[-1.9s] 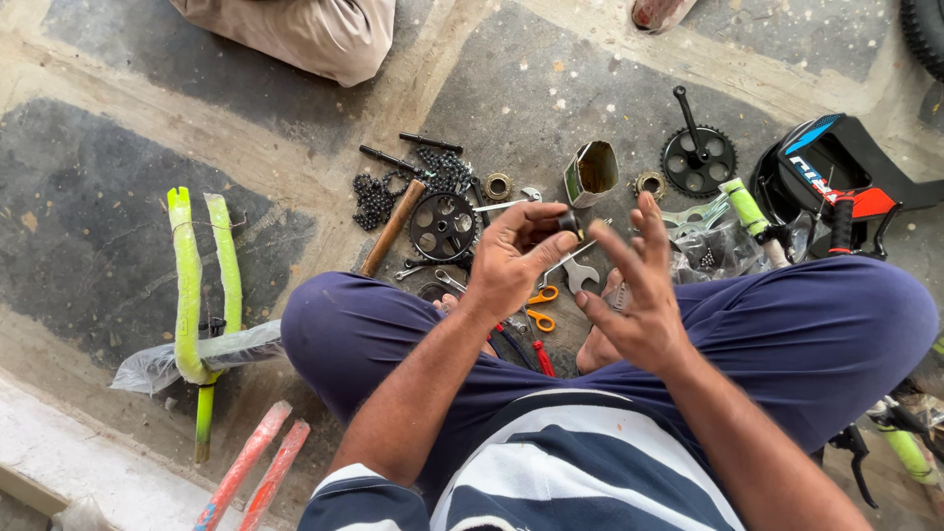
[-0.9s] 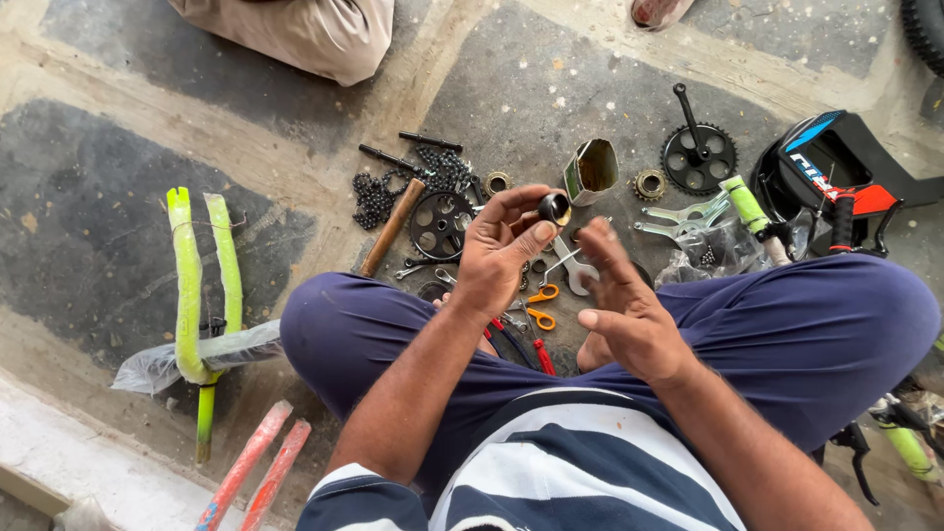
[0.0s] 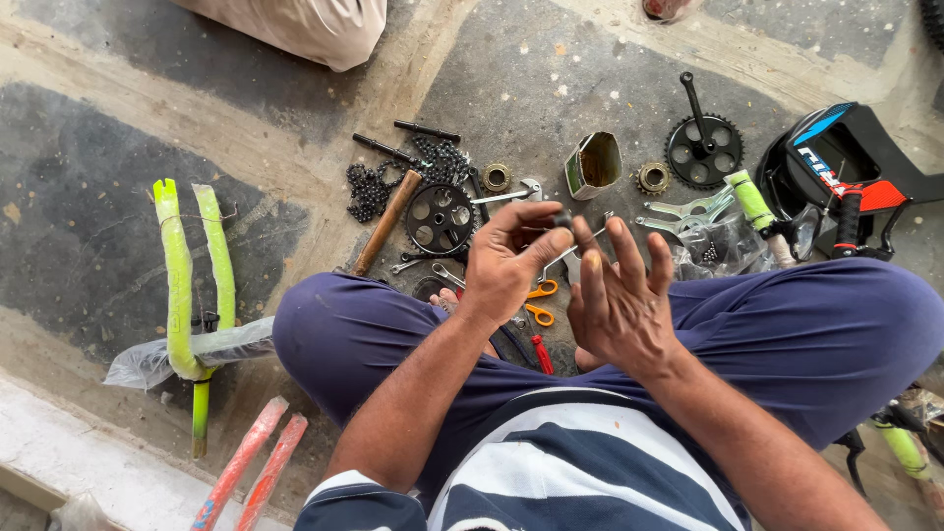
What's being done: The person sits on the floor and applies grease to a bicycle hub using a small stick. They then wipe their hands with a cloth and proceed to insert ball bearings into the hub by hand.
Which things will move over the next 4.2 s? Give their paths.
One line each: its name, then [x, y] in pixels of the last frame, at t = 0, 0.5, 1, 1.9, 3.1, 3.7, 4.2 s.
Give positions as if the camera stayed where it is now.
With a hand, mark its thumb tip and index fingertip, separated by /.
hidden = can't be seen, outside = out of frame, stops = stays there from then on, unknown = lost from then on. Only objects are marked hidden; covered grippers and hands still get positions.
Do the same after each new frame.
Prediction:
small black metal bearing cup: [563, 221] [527, 200] [529, 196] [535, 203] [589, 229] [582, 237] [585, 236]
left hand: [558, 235]/[555, 209] [527, 208]/[524, 188] [534, 206]/[527, 187] [543, 208]/[537, 194] [572, 248]/[585, 209] [570, 257]/[586, 219] [572, 263]/[577, 221]
right hand: [583, 281]/[594, 237] [629, 218]/[637, 158] [610, 194]/[602, 187] [612, 197]/[613, 188] [602, 285]/[606, 235] [608, 286]/[628, 244] [593, 307]/[632, 240]

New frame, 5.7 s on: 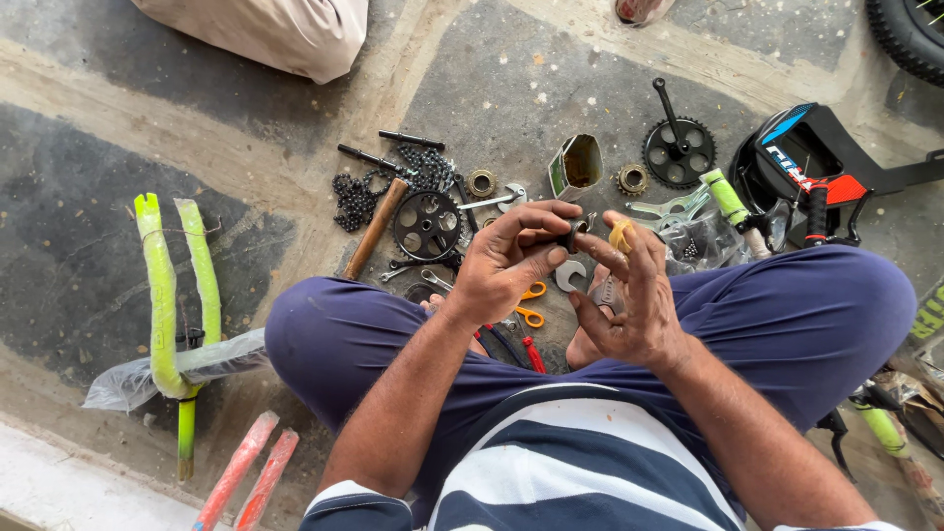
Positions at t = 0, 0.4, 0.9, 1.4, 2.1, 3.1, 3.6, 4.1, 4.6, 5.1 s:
small black metal bearing cup: [569, 235] [568, 234] [570, 235] [560, 226] [575, 241] [563, 225] [552, 241] [548, 245] [565, 239] [553, 231]
left hand: [560, 256]/[563, 228] [561, 260]/[555, 225] [557, 259]/[557, 238] [556, 254]/[550, 223] [563, 264]/[563, 239] [549, 245]/[557, 209] [536, 217]/[566, 231] [540, 218]/[564, 235] [555, 253]/[564, 228] [533, 221]/[558, 209]
right hand: [575, 293]/[627, 222] [570, 310]/[625, 234] [574, 299]/[626, 232] [576, 298]/[620, 237] [592, 290]/[623, 233] [617, 307]/[652, 214] [587, 281]/[585, 239] [576, 294]/[600, 226] [594, 316]/[603, 221] [639, 317]/[641, 216]

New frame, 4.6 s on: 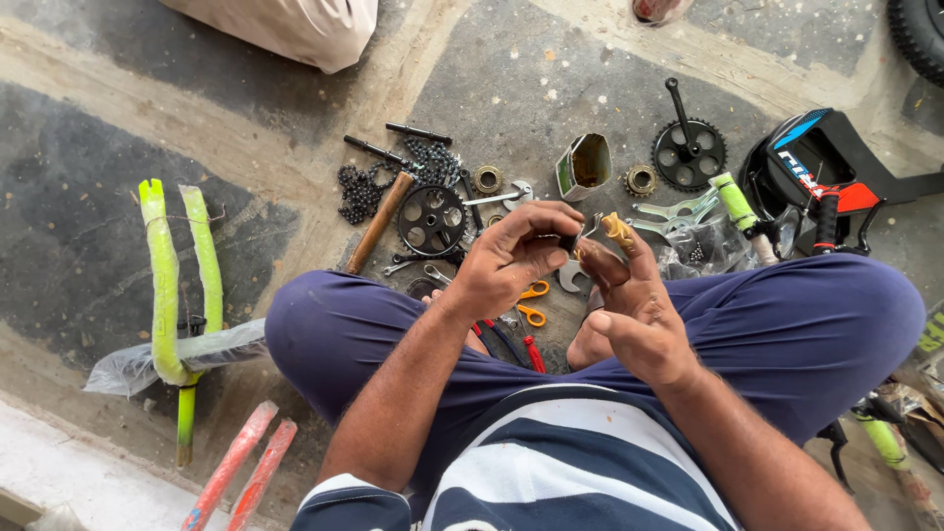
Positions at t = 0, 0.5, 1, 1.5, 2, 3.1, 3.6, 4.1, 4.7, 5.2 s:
small black metal bearing cup: [571, 240] [560, 232] [549, 235] [544, 223] [553, 213] hidden hidden hidden hidden hidden
open green and white grease container: [584, 167] [584, 167] [584, 167] [584, 167] [584, 167] [604, 157] [564, 200] [590, 207] [591, 203] [595, 210]
left hand: [561, 255]/[571, 230] [540, 222]/[566, 210] [530, 212]/[563, 225] [559, 236]/[550, 201] [563, 219]/[557, 181] [602, 210]/[575, 127] [565, 233]/[540, 169] [573, 241]/[561, 179] [582, 240]/[562, 171] [571, 238]/[568, 178]
right hand: [598, 320]/[611, 223] [644, 323]/[650, 221] [586, 311]/[622, 227] [687, 227]/[746, 136] [676, 211]/[721, 126] [612, 243]/[656, 145] [577, 290]/[606, 205] [612, 300]/[629, 219] [612, 305]/[641, 220] [616, 291]/[602, 250]

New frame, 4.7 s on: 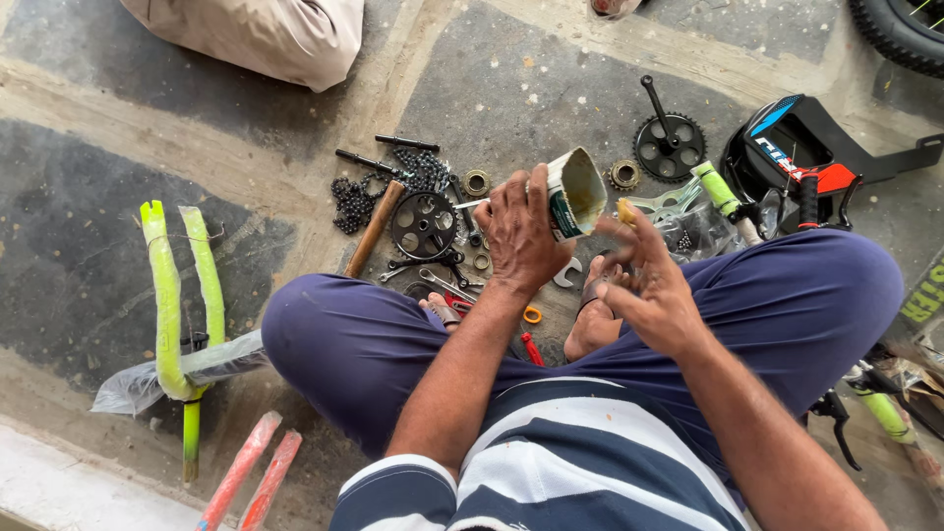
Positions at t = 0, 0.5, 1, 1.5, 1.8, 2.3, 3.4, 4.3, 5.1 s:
open green and white grease container: [572, 193] [577, 200] [575, 198] [576, 195] [570, 192] [571, 196] [590, 212] [593, 209] [578, 199]
left hand: [568, 232]/[542, 165] [558, 231]/[548, 172] [566, 229]/[546, 168] [566, 220]/[545, 166] [568, 221]/[542, 165] [565, 221]/[544, 166] [593, 247]/[561, 174] [580, 242]/[562, 170] [582, 235]/[548, 162]
right hand: [599, 291]/[620, 206] [603, 277]/[587, 239] [598, 296]/[595, 227] [577, 299]/[598, 215] [578, 294]/[599, 209] [604, 289]/[614, 226] [632, 250]/[654, 174] [641, 266]/[620, 222] [732, 249]/[641, 206]

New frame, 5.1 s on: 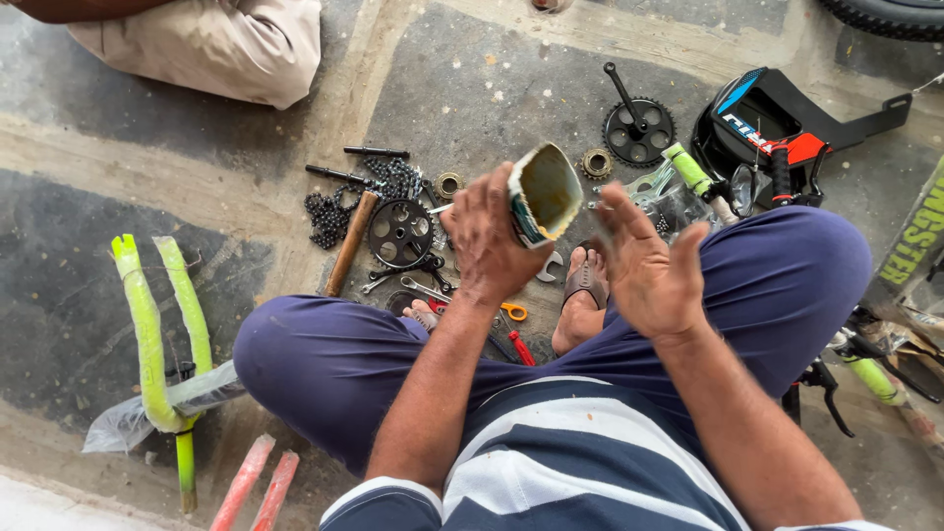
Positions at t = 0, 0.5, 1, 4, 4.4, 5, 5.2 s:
open green and white grease container: [541, 196] [543, 196] [538, 203] outside hidden hidden hidden
left hand: [552, 230]/[508, 162] [547, 238]/[510, 162] [537, 253]/[508, 170] outside outside [134, 379]/[55, 368] [199, 272]/[150, 187]
right hand: [695, 232]/[606, 196] [580, 266]/[592, 247] [613, 284]/[605, 265] unknown

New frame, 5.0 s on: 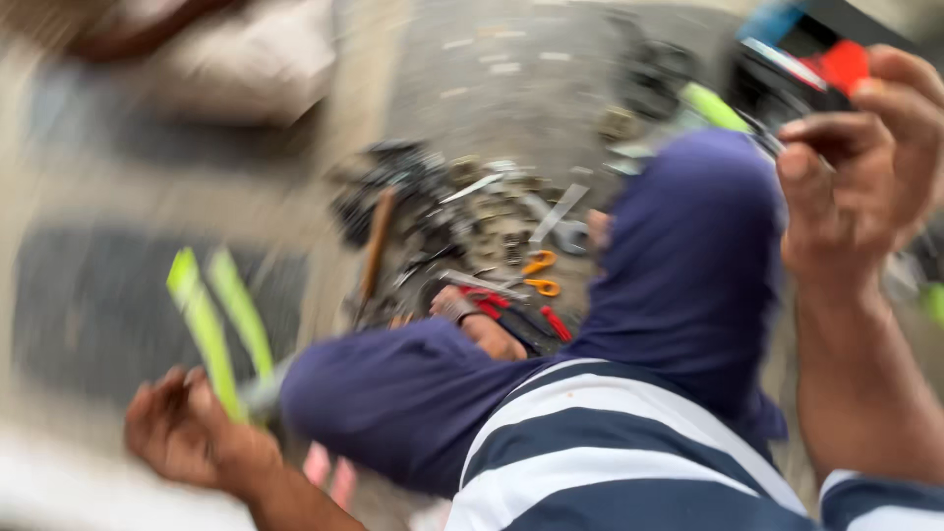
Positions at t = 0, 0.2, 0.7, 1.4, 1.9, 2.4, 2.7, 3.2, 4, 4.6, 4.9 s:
brown cloth rag: [391, 351] [391, 351] [391, 351] [391, 351] [391, 351] [413, 343] [421, 355] [357, 408] [346, 383] [400, 380] [388, 367]
left hand: [199, 396]/[135, 393] [230, 302]/[179, 228] [406, 325]/[342, 277] [555, 268]/[544, 234] [312, 354]/[253, 355] [439, 359]/[376, 366] [412, 371]/[394, 371] [325, 449]/[302, 442] [306, 415]/[285, 401] [378, 406]/[357, 390] [367, 396]/[374, 377]
right hand: [775, 162]/[842, 102] [917, 221]/outside [676, 297]/[696, 274] [772, 221]/[795, 198] [739, 145]/[751, 110] unknown

